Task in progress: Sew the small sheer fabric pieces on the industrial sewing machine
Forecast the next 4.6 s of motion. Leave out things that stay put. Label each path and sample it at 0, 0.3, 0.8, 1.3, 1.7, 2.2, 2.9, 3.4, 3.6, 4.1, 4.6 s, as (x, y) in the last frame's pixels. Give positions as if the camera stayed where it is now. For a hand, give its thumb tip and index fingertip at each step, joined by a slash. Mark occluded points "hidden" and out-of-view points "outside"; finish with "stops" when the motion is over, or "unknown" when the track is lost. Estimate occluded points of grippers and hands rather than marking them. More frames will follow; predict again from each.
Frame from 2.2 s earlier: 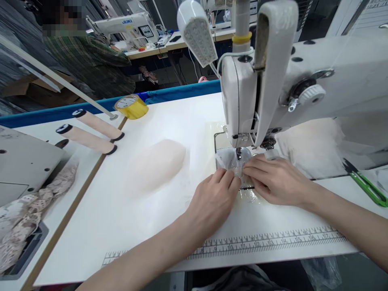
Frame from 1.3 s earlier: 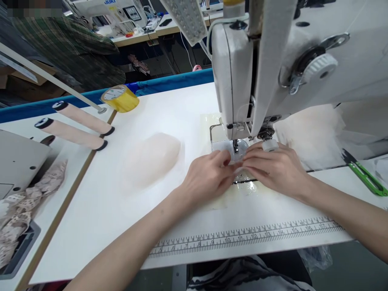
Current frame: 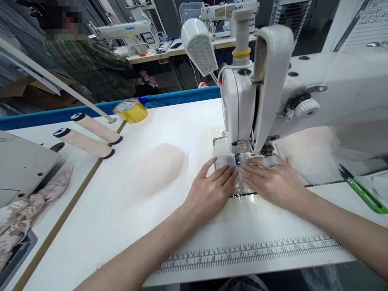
left hand: (233, 183)/(241, 173) (233, 182)/(242, 173) (233, 180)/(242, 172) (239, 185)/(235, 162) (225, 174)/(234, 170) (228, 176)/(240, 170) (230, 182)/(241, 171) (230, 180)/(242, 170) (229, 179)/(238, 169) stops
right hand: (247, 176)/(242, 171) (247, 175)/(242, 170) (247, 174)/(242, 167) (250, 172)/(246, 170) (246, 186)/(236, 183) (249, 175)/(247, 172) (247, 170)/(244, 162) (248, 176)/(244, 167) (247, 180)/(243, 173) (253, 173)/(246, 178) (252, 172)/(247, 178)

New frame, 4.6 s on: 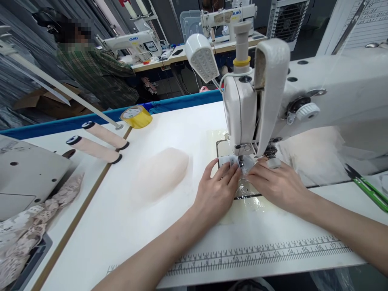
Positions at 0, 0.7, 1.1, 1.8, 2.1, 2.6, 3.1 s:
sheer pale pink fabric piece: (242, 171) (242, 170) (241, 171) (241, 170) (248, 193) (243, 197) (267, 221)
left hand: (235, 181)/(243, 171) (235, 182)/(242, 170) (235, 177)/(240, 165) (231, 173)/(236, 162) (242, 192)/(247, 185) (237, 187)/(224, 200) (251, 196)/(250, 174)
right hand: (257, 173)/(251, 179) (250, 181)/(250, 181) (248, 179)/(248, 174) (259, 169)/(251, 163) (256, 194)/(253, 193) (255, 200)/(248, 195) (264, 172)/(250, 189)

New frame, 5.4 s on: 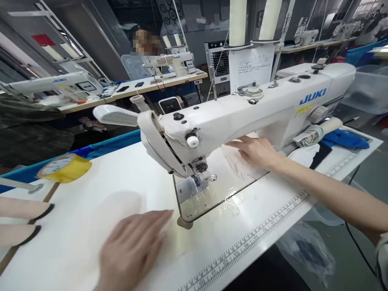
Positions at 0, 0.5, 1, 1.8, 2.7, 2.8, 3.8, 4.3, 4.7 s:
sheer pale pink fabric piece: (244, 160) (217, 177) (195, 215) (196, 219) (198, 221) stops
left hand: (163, 235)/(175, 218) (231, 209)/(210, 180) (180, 200)/(188, 207) (190, 213)/(187, 220) (190, 212)/(194, 213) stops
right hand: (244, 148)/(229, 145) (217, 197)/(220, 200) (205, 210)/(217, 214) (199, 214)/(202, 213) (202, 211)/(195, 208) stops

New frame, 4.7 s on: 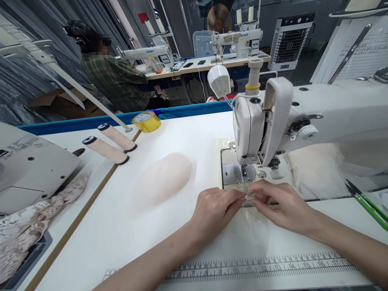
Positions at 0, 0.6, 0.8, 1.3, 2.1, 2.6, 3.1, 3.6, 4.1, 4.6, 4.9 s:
sheer pale pink fabric piece: (249, 210) (248, 210) (247, 210) (247, 210) (248, 210) (249, 212) (251, 215) (247, 195) (251, 193) (249, 191) (249, 189)
left hand: (242, 198)/(242, 199) (243, 197)/(245, 197) (243, 197)/(243, 198) (243, 198)/(244, 197) (244, 200)/(246, 197) (247, 203)/(242, 208) (246, 206)/(250, 204) (242, 195)/(241, 185) (254, 209)/(254, 192) (251, 203)/(251, 185) (252, 200)/(250, 183)
right hand: (254, 201)/(248, 197) (254, 201)/(247, 199) (254, 202)/(246, 196) (255, 203)/(247, 197) (255, 204)/(247, 199) (255, 202)/(248, 201) (262, 216)/(258, 220) (252, 188)/(252, 193) (258, 180)/(255, 180) (263, 183)/(254, 179) (259, 182)/(254, 178)

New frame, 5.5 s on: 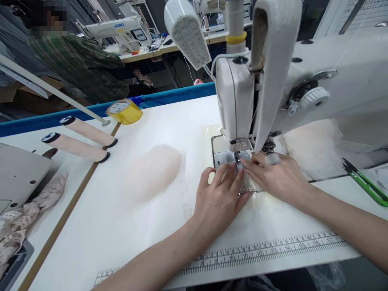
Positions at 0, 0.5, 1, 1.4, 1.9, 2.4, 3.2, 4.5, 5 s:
left hand: (249, 189)/(244, 171) (249, 196)/(246, 177) (248, 192)/(245, 172) (248, 189)/(245, 171) (248, 188)/(245, 169) (248, 187)/(244, 168) (231, 207)/(238, 199) (234, 172)/(239, 166) (239, 172)/(234, 187)
right hand: (254, 167)/(245, 162) (252, 171)/(247, 167) (253, 170)/(246, 165) (253, 168)/(246, 163) (251, 168)/(245, 160) (252, 168)/(245, 159) (260, 186)/(262, 192) (257, 166)/(246, 166) (255, 165)/(248, 166)

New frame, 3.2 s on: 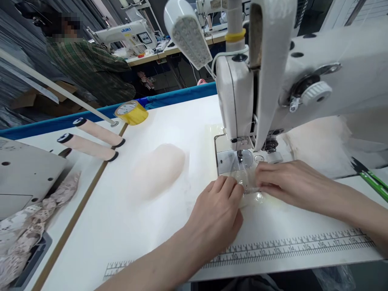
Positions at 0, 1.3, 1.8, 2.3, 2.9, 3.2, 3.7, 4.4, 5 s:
sheer pale pink fabric piece: (246, 175) (244, 170) (244, 172) (245, 175) (244, 169) (243, 168) (242, 171) (241, 164) (241, 165)
left hand: (234, 206)/(241, 198) (237, 170)/(242, 165) (241, 171)/(236, 186) (240, 197)/(250, 186) (237, 182)/(246, 169) (238, 180)/(245, 170) (236, 187)/(245, 175) (235, 176)/(241, 165) (241, 177)/(239, 158)
right hand: (263, 185)/(265, 191) (259, 164)/(249, 165) (258, 164)/(251, 165) (259, 184)/(257, 191) (259, 170)/(253, 177) (256, 166)/(250, 169) (260, 170)/(250, 174) (258, 163)/(248, 165) (259, 162)/(248, 163)

